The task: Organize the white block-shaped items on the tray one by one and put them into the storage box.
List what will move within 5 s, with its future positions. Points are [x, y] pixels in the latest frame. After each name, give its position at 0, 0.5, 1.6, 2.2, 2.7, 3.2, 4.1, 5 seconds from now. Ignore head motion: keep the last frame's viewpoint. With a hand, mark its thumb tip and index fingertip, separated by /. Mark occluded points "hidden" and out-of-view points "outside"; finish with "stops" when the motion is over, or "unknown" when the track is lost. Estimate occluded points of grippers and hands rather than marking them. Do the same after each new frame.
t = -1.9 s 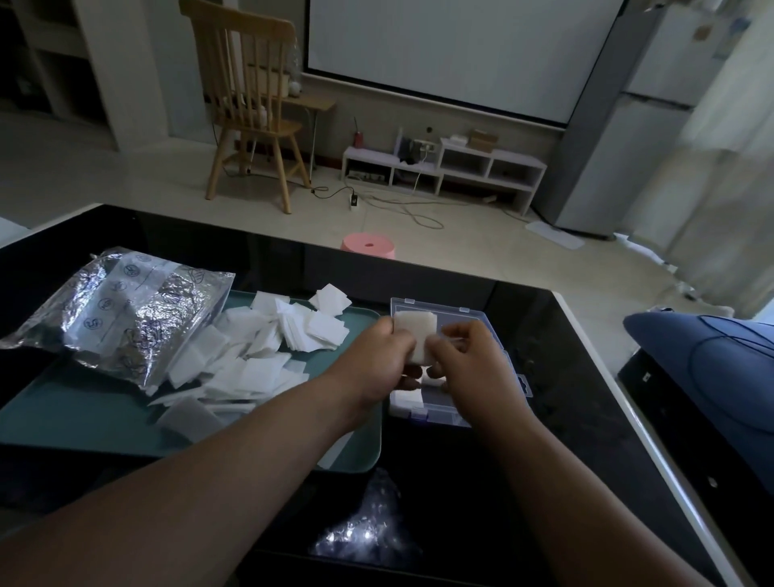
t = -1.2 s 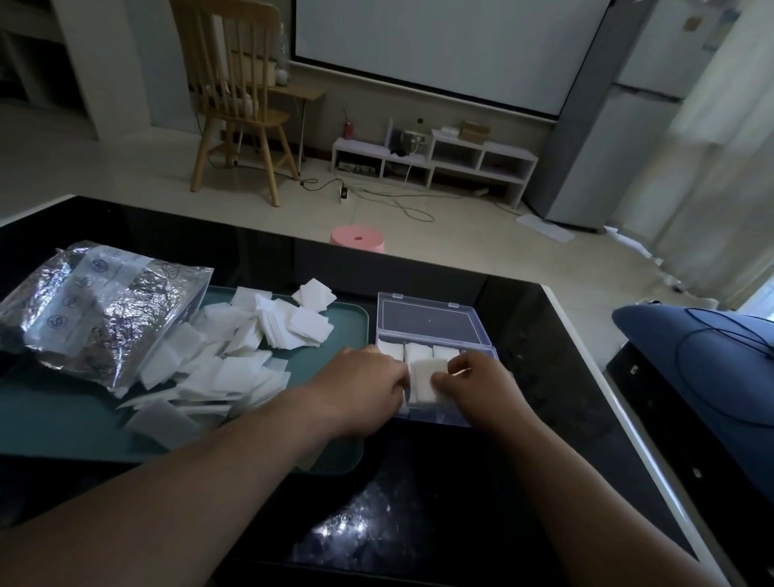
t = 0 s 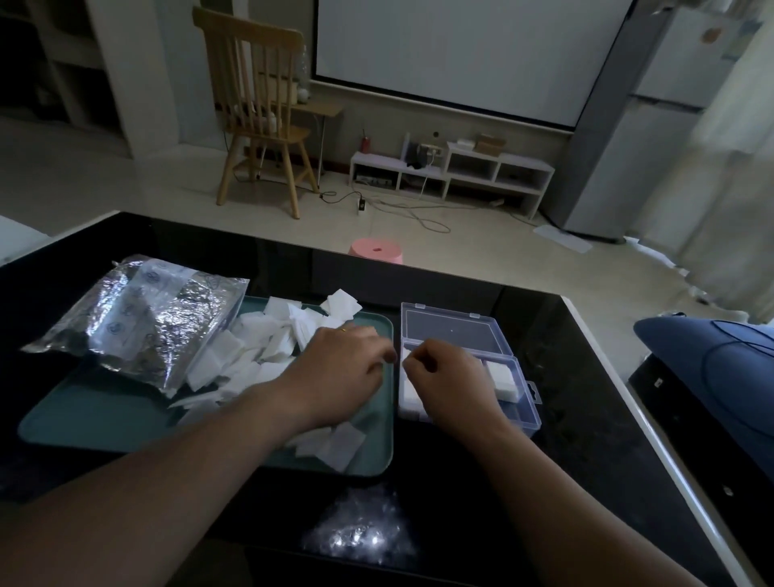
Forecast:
stack of white pads: hidden [272, 341] [303, 324] [256, 346] [263, 349] [267, 322] [287, 359] [255, 355]
single white square pad: [342, 447] [342, 447] [342, 447] [342, 447] [337, 457] [345, 344] [322, 340] hidden
single white square pad: hidden [263, 425] [263, 425] [263, 425] [263, 425] [263, 425] [263, 425] [303, 406]
left hand: [377, 362]/[392, 361] [278, 347]/[271, 331] [323, 303]/[326, 309] [277, 319]/[288, 319] [282, 326]/[297, 326] [293, 334]/[299, 327] [300, 335]/[313, 331] [281, 311]/[283, 315]
right hand: [412, 358]/[411, 370] [327, 343]/[326, 330] [328, 316]/[325, 325] [295, 430]/[316, 404] [303, 434]/[325, 421] [343, 348]/[347, 352] [329, 337]/[328, 346] [314, 418]/[319, 402]

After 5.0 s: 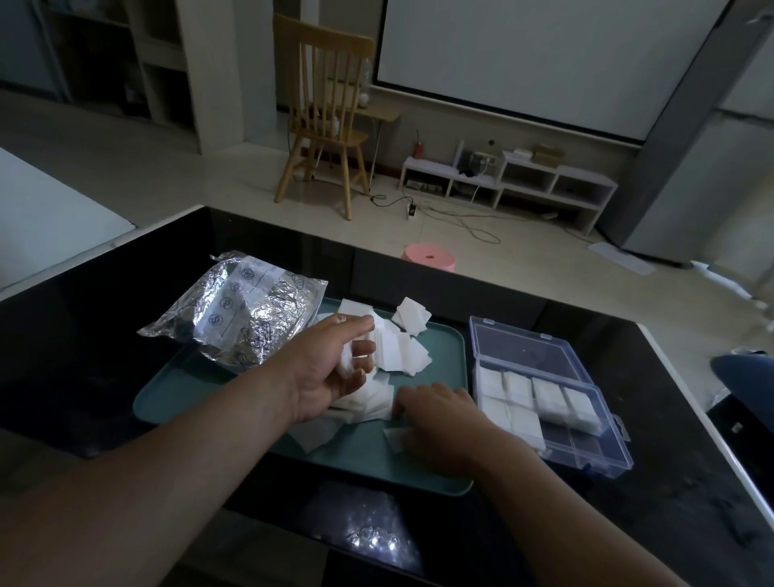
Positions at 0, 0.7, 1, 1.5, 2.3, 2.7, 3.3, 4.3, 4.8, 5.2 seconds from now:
stack of white pads: [348, 359] [382, 357] [323, 329] [301, 323] [351, 364] [351, 365] [384, 360] [389, 353] [367, 360] [370, 368]
single white square pad: [399, 418] [407, 368] hidden hidden hidden hidden hidden hidden hidden hidden
left hand: [377, 319]/[374, 322] [413, 349]/[401, 355] [341, 298]/[334, 294] [327, 293]/[321, 290] [384, 340]/[386, 349] [372, 341]/[381, 348] [392, 352]/[388, 346] [393, 346]/[389, 340] [397, 332]/[383, 338] [402, 340]/[399, 343]
right hand: [396, 428]/[398, 412] [397, 366]/[403, 365] [405, 361]/[404, 364] [352, 394]/[344, 369] [406, 354]/[397, 337] [427, 349]/[420, 343] [452, 346]/[446, 347] [439, 356]/[438, 349] [436, 352]/[433, 347] [428, 355]/[423, 349]

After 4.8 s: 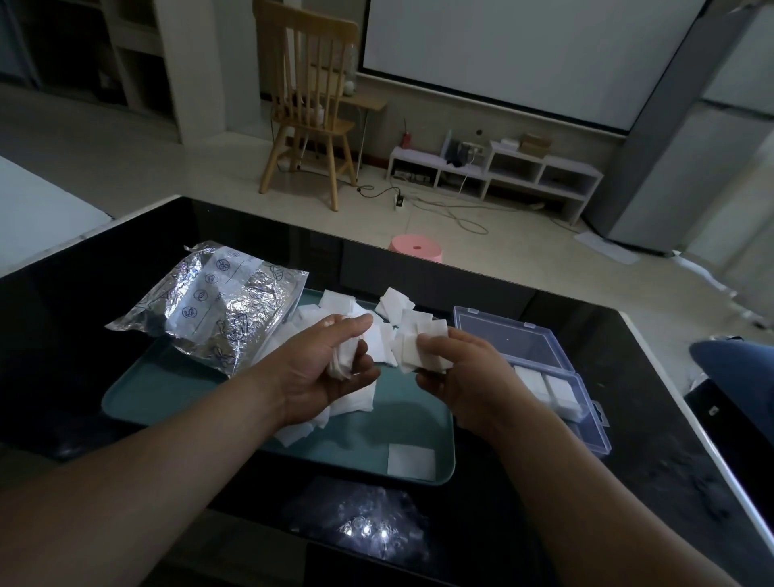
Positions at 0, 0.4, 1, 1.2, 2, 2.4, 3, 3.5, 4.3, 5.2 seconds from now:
stack of white pads: [346, 351] [349, 359] [347, 354] [355, 364] [376, 386] [373, 387] [376, 377] [385, 368] [432, 385] [444, 387]
left hand: [376, 322]/[362, 329] [381, 330]/[378, 334] [361, 327]/[376, 328] [383, 333]/[387, 346] [399, 337]/[425, 381] [400, 335]/[423, 362] [398, 336]/[415, 374] [388, 319]/[422, 346] [441, 330]/[475, 368] [447, 342]/[474, 373]
right hand: [416, 342]/[414, 337] [407, 346]/[403, 339] [392, 358]/[388, 356] [410, 348]/[402, 348] [400, 359]/[393, 358] [399, 349]/[397, 349] [403, 344]/[398, 343] [408, 344]/[406, 350] [418, 402]/[449, 376] [430, 415]/[455, 375]

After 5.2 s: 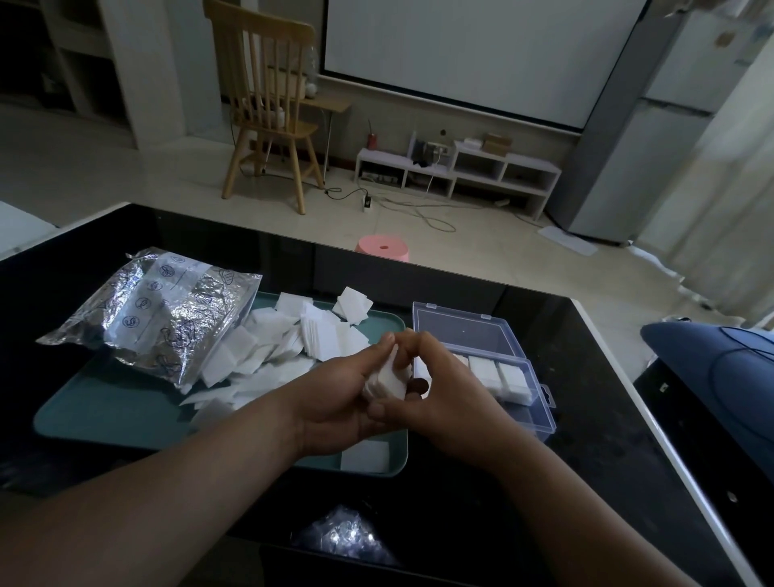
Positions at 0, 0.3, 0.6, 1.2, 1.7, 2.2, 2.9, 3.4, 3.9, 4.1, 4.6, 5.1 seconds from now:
stack of white pads: [386, 379] [404, 372] [436, 371] [487, 345] [493, 399] [490, 412] [474, 411] [487, 411] stops
stack of white pads: [321, 335] [321, 335] [321, 335] [321, 335] [321, 335] [321, 335] [321, 335] [315, 332] [322, 325] [350, 327] [329, 351] [337, 364]
left hand: [391, 336]/[419, 364] [403, 331]/[439, 350] [431, 337]/[454, 345] [482, 339]/[486, 321] [472, 416]/[463, 408] [486, 429]/[485, 402] [477, 413]/[471, 389] [271, 312]/[285, 303] [284, 314]/[293, 299] [328, 309]/[329, 301] [336, 309]/[355, 323] [352, 320]/[383, 345]
right hand: [375, 407]/[398, 367] [397, 370]/[416, 359] [429, 370]/[448, 369] [494, 345]/[504, 343] [504, 399]/[506, 396] [503, 401]/[500, 401] [480, 374]/[475, 381] [315, 370]/[312, 300] [343, 328]/[336, 314] [357, 329]/[351, 325] [326, 366]/[344, 348] [312, 394]/[345, 359]

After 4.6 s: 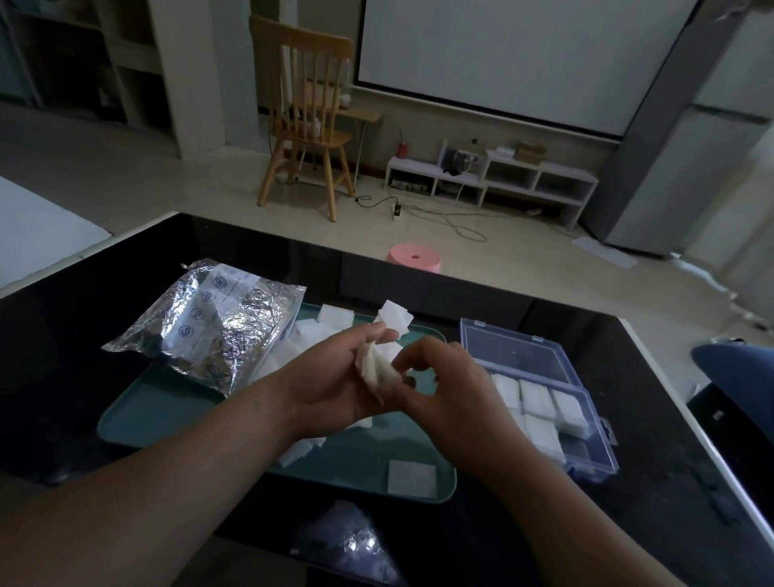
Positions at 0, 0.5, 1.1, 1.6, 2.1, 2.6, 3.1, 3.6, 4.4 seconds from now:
stack of white pads: [377, 369] [386, 384] [371, 376] [327, 369] [353, 379] [356, 370] [355, 377] [365, 392] [509, 391]
single white square pad: [412, 479] [412, 479] [412, 479] [404, 482] [394, 361] [370, 370] hidden hidden hidden
left hand: [388, 328]/[405, 342] [406, 341]/[439, 368] [391, 333]/[398, 347] [354, 344]/[360, 340] [397, 367]/[385, 365] [386, 361]/[376, 355] [374, 344]/[387, 349] [386, 338]/[412, 360] [494, 388]/[536, 388]
right hand: [381, 388]/[399, 370] [367, 416]/[400, 381] [409, 361]/[412, 361] [402, 477]/[417, 466] [379, 388]/[379, 383] [374, 382]/[376, 392] [362, 367]/[382, 374] [350, 416]/[383, 389] [493, 402]/[513, 385]

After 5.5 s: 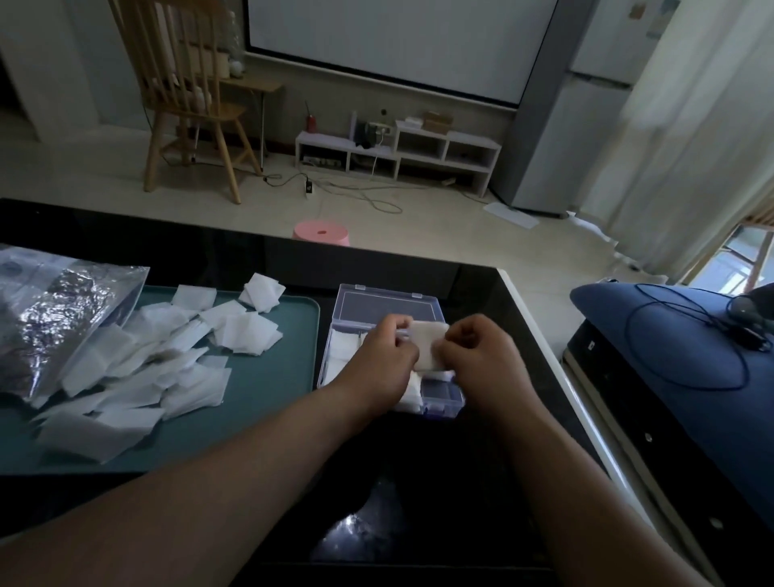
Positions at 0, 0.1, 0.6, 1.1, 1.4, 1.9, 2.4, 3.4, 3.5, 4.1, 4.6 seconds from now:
stack of white pads: [427, 345] [456, 341] [436, 385] [427, 396] [393, 387] [424, 395] stops
small bunch of white pads: hidden hidden [93, 436] [93, 436] [93, 436] [93, 436] [126, 423] [95, 428] [108, 414] [200, 351] [135, 364]
left hand: [410, 344]/[418, 323] [405, 360]/[418, 340] [407, 395]/[420, 369] [417, 412]/[430, 386] [365, 376]/[376, 351] [78, 395]/[117, 372] [105, 404]/[104, 406] [87, 314]/[89, 317] [86, 322]/[87, 327] [176, 325]/[191, 325] [152, 303]/[187, 319]
right hand: [440, 346]/[445, 341] [467, 343]/[472, 338] [445, 376]/[448, 371] [432, 381]/[439, 381] [405, 349]/[400, 346] [154, 412]/[141, 385] [162, 404]/[154, 411] [96, 443]/[145, 403] [119, 422]/[147, 401] [196, 354]/[197, 366] [120, 380]/[147, 350]

